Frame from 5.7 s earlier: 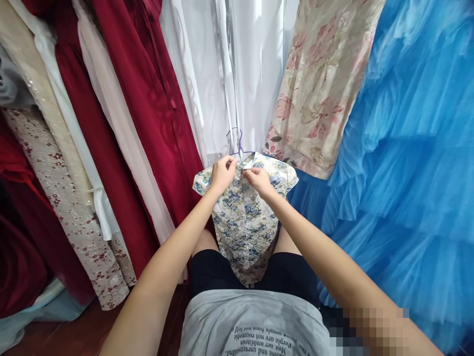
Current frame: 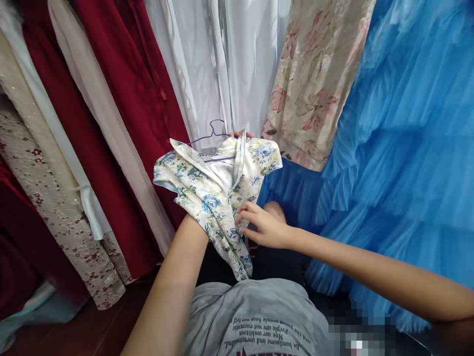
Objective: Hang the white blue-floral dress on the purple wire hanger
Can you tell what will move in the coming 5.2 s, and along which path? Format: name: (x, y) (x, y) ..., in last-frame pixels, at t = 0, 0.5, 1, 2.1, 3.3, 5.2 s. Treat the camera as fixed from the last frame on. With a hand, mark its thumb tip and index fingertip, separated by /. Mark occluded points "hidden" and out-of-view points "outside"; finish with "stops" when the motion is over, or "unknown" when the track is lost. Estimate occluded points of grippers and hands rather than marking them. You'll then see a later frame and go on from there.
white blue-floral dress: (218, 198) (228, 200) (232, 208) (239, 199) (237, 197) (261, 237)
right hand: (244, 229)/(237, 225) (246, 235)/(238, 223) (247, 223)/(248, 220) (245, 158)/(238, 155) (234, 205)/(233, 191) (298, 197)/(294, 190)

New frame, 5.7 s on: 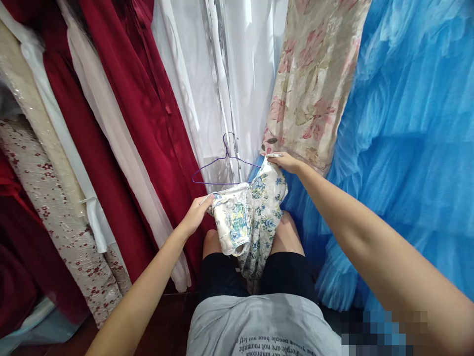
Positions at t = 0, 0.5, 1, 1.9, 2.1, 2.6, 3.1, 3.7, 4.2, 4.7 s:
white blue-floral dress: (252, 218) (241, 214) (239, 210) (236, 210) (239, 218) (188, 261) (243, 208) (244, 216) (242, 213) (245, 210)
purple wire hanger: (230, 169) (230, 169) (230, 169) (227, 155) (218, 170) (213, 194) (261, 158) (238, 174) stops
left hand: (214, 194)/(220, 204) (188, 207)/(188, 213) (205, 160)/(200, 159) (201, 162)/(198, 167) (202, 162)/(197, 174) (217, 132)/(230, 157) (203, 171)/(215, 177) (228, 230)/(228, 227) (231, 237)/(231, 235) (250, 245)/(245, 237)
right hand: (265, 159)/(266, 159) (254, 164)/(255, 164) (254, 162)/(256, 165) (241, 152)/(244, 154) (232, 176)/(233, 178) (235, 202)/(229, 159) (283, 174)/(290, 168) (267, 191)/(259, 172) (248, 235)/(246, 228) (250, 239)/(249, 238)

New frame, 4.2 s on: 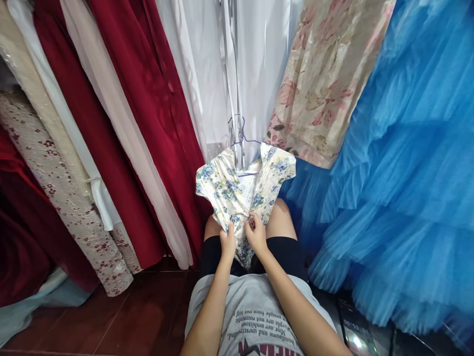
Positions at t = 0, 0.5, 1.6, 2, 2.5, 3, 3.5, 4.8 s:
white blue-floral dress: (243, 200) (247, 196) (247, 196) (247, 196) (249, 196) (249, 196) (246, 196) (252, 205)
left hand: (231, 222)/(231, 220) (249, 229)/(245, 222) (246, 228)/(247, 225) (245, 228)/(246, 225) (248, 223)/(250, 221) (250, 227)/(252, 226) (252, 232)/(254, 233) (209, 195)/(209, 197)
right hand: (248, 221)/(247, 214) (251, 224)/(249, 222) (249, 225)/(249, 225) (247, 224)/(247, 228) (249, 224)/(253, 229) (253, 204)/(258, 212) (245, 151)/(248, 155) (265, 184)/(265, 190)

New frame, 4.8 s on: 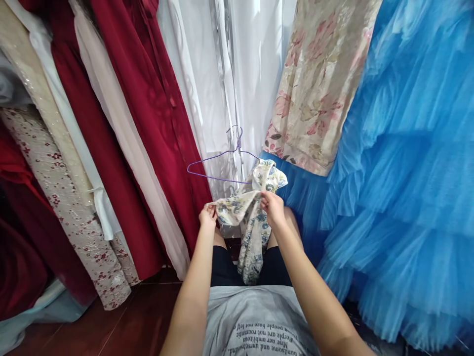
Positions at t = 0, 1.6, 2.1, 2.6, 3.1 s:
white blue-floral dress: (252, 213) (254, 242) (239, 211) (252, 204) (247, 207)
left hand: (210, 202)/(209, 205) (211, 216)/(211, 217) (211, 164)/(217, 160) (210, 161)/(211, 161) (200, 175)/(200, 176)
right hand: (263, 191)/(263, 197) (286, 215)/(285, 215) (261, 186)/(256, 187) (290, 158)/(289, 162) unknown

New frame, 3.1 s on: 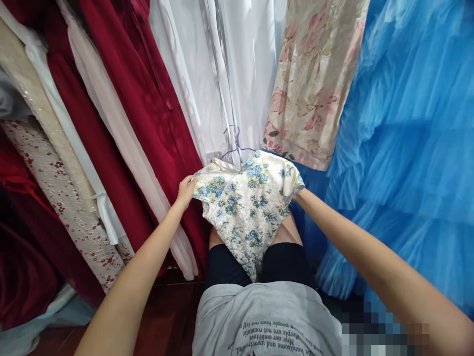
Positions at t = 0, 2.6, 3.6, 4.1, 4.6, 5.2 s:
white blue-floral dress: (248, 206) (233, 206) (236, 204) (237, 204) (239, 212) (234, 197)

